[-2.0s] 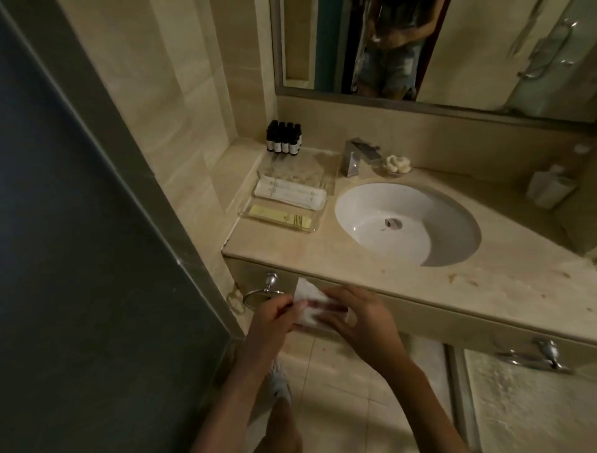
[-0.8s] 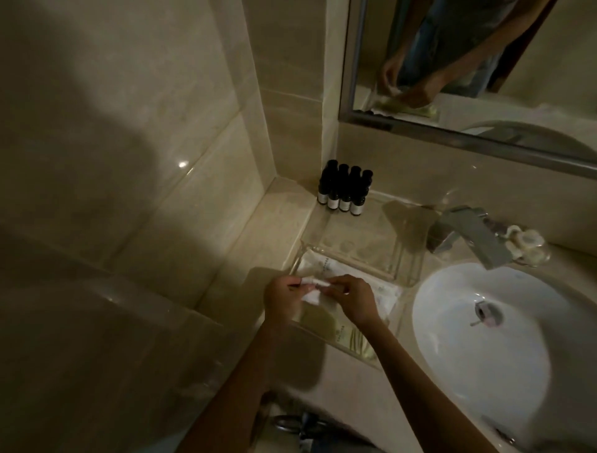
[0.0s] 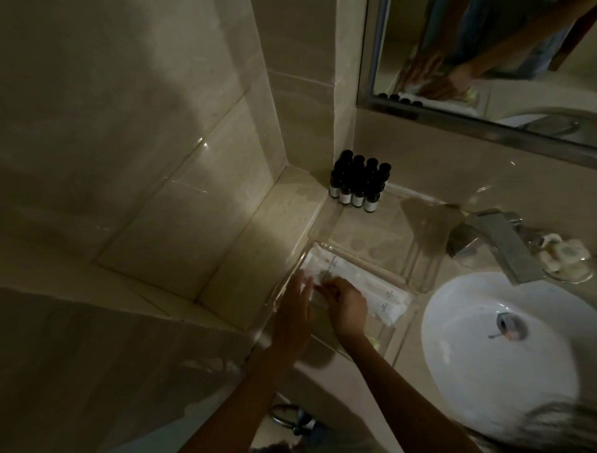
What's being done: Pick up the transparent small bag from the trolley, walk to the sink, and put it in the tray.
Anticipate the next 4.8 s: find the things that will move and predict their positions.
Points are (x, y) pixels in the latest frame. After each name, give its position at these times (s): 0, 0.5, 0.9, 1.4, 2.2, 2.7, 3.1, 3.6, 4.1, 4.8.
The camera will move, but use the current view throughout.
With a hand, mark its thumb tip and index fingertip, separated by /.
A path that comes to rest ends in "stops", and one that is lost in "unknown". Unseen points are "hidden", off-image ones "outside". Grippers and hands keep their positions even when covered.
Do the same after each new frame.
left hand: (308, 297)/(311, 280) (309, 310)/(312, 296) (312, 304)/(306, 286) (307, 304)/(303, 278) (306, 316)/(306, 287) (309, 313)/(315, 280) (309, 308)/(314, 279) (294, 323)/(301, 301) (257, 387)/(250, 369) outside
right hand: (322, 286)/(321, 288) (322, 284)/(326, 284) (326, 297)/(332, 294) (324, 293)/(324, 285) (328, 297)/(332, 283) (325, 317)/(316, 286) (329, 310)/(320, 285) (347, 340)/(333, 316) (287, 384)/(275, 369) outside

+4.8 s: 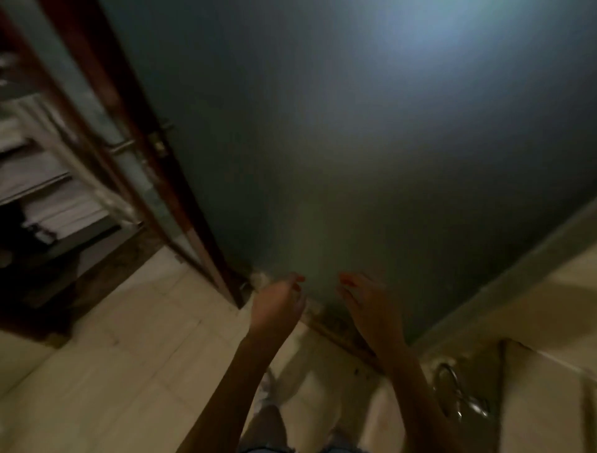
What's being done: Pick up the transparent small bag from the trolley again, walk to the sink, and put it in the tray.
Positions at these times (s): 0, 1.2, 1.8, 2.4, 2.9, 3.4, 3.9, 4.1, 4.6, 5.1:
left hand: (306, 288)/(305, 275) outside outside outside outside outside outside outside outside outside
right hand: (338, 285)/(336, 282) outside outside outside outside outside outside outside outside outside

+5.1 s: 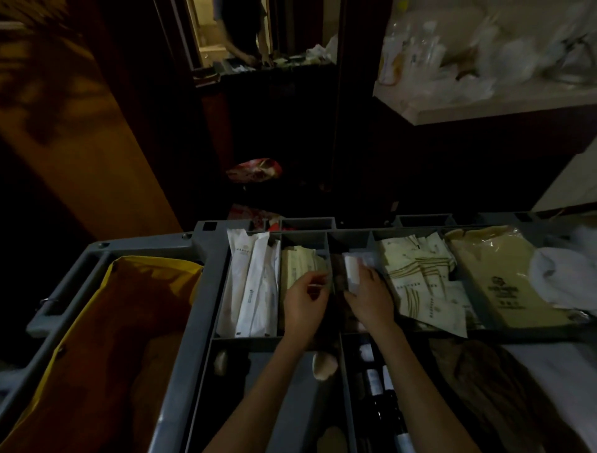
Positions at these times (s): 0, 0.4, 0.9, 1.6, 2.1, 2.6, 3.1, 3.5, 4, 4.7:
small transparent bag with cotton swabs and red file: (355, 270) (348, 266) (340, 309) (308, 283) (308, 283) (303, 282) (310, 260) (303, 257) (290, 252) (266, 377)
small transparent bag with cotton swabs and red file: hidden hidden hidden hidden hidden hidden hidden hidden (331, 258) (316, 372)
long gray translucent package: hidden hidden (356, 273) (355, 272) (344, 267) (350, 268) (355, 268) (355, 261) (356, 269) (357, 280)
left hand: (324, 285)/(328, 274) (323, 284)/(321, 266) (331, 314)/(330, 310) (302, 292)/(300, 282) (304, 293)/(305, 287) (298, 292)/(296, 280) (305, 264)/(305, 251) (315, 241)/(316, 257) (280, 246)/(286, 257) (263, 395)/(243, 354)
right hand: (343, 286)/(362, 259) (362, 278)/(359, 268) (349, 313)/(342, 299) (360, 280)/(368, 265) (354, 281)/(354, 286) (356, 288)/(359, 277) (360, 276)/(363, 256) (349, 278)/(347, 264) (323, 262)/(329, 242) (320, 386)/(322, 376)

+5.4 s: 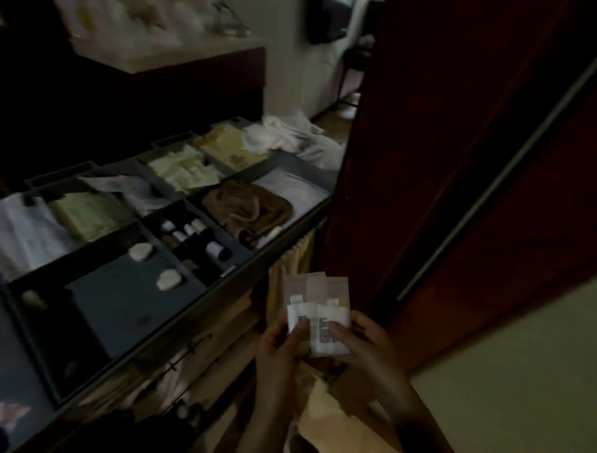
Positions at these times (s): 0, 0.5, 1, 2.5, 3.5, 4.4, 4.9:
small transparent bag with cotton swabs and red file: (300, 313) (413, 338) outside hidden hidden hidden hidden
small transparent bag with cotton swabs and red file: (330, 318) (437, 362) outside hidden hidden hidden hidden
left hand: (306, 321)/(310, 309) (432, 380)/(432, 365) outside unknown
right hand: (330, 326)/(328, 315) (444, 386)/(439, 380) outside unknown

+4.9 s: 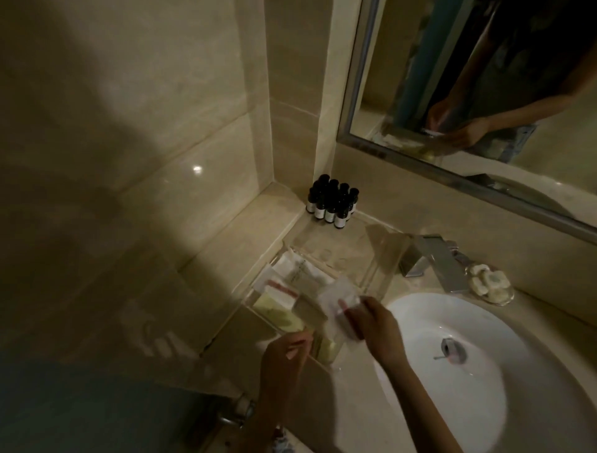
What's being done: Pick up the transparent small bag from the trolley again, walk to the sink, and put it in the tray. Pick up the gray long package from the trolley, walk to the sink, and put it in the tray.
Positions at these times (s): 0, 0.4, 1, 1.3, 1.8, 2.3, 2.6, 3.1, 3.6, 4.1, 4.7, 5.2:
small transparent bag with cotton swabs and red file: (340, 310) (308, 303) (308, 306) (310, 306) (320, 308) (315, 310) (315, 310) (322, 311) (322, 311) hidden hidden hidden
small transparent bag with cotton swabs and red file: (343, 307) (312, 300) (310, 305) (311, 306) (321, 308) (317, 310) (317, 310) (324, 311) (324, 311) hidden hidden hidden
left hand: (308, 342)/(313, 335) (295, 322)/(291, 302) (298, 345)/(300, 319) (302, 331)/(302, 319) (312, 338)/(314, 328) (308, 337)/(308, 325) (309, 337)/(307, 327) (295, 359)/(290, 340) outside unknown
right hand: (345, 303)/(350, 311) (312, 293)/(318, 300) (311, 312)/(316, 303) (311, 308)/(317, 298) (326, 319)/(334, 308) (324, 323)/(322, 315) (327, 320)/(320, 313) (331, 339)/(317, 332) (269, 417)/(262, 413) outside unknown

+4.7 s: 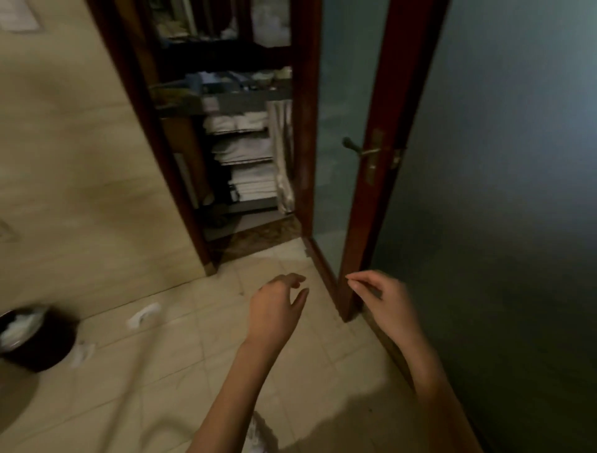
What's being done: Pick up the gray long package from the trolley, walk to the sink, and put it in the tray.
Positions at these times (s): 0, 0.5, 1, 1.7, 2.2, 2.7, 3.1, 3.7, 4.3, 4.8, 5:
left hand: (308, 285)/(306, 273) (198, 222)/(197, 218) (186, 225)/(186, 220) (212, 153)/(213, 150) (228, 137)/(230, 133) (230, 101)/(229, 99) (231, 94)/(231, 90) (237, 76)/(238, 73) stops
right hand: (351, 283)/(345, 277) (229, 218)/(225, 215) (220, 219)/(215, 213) (233, 141)/(230, 137) (244, 131)/(241, 128) (237, 98)/(236, 95) (241, 93)/(240, 91) (247, 73)/(245, 72) (244, 77)/(243, 77) (241, 82)/(250, 71) (241, 81)/(246, 77)

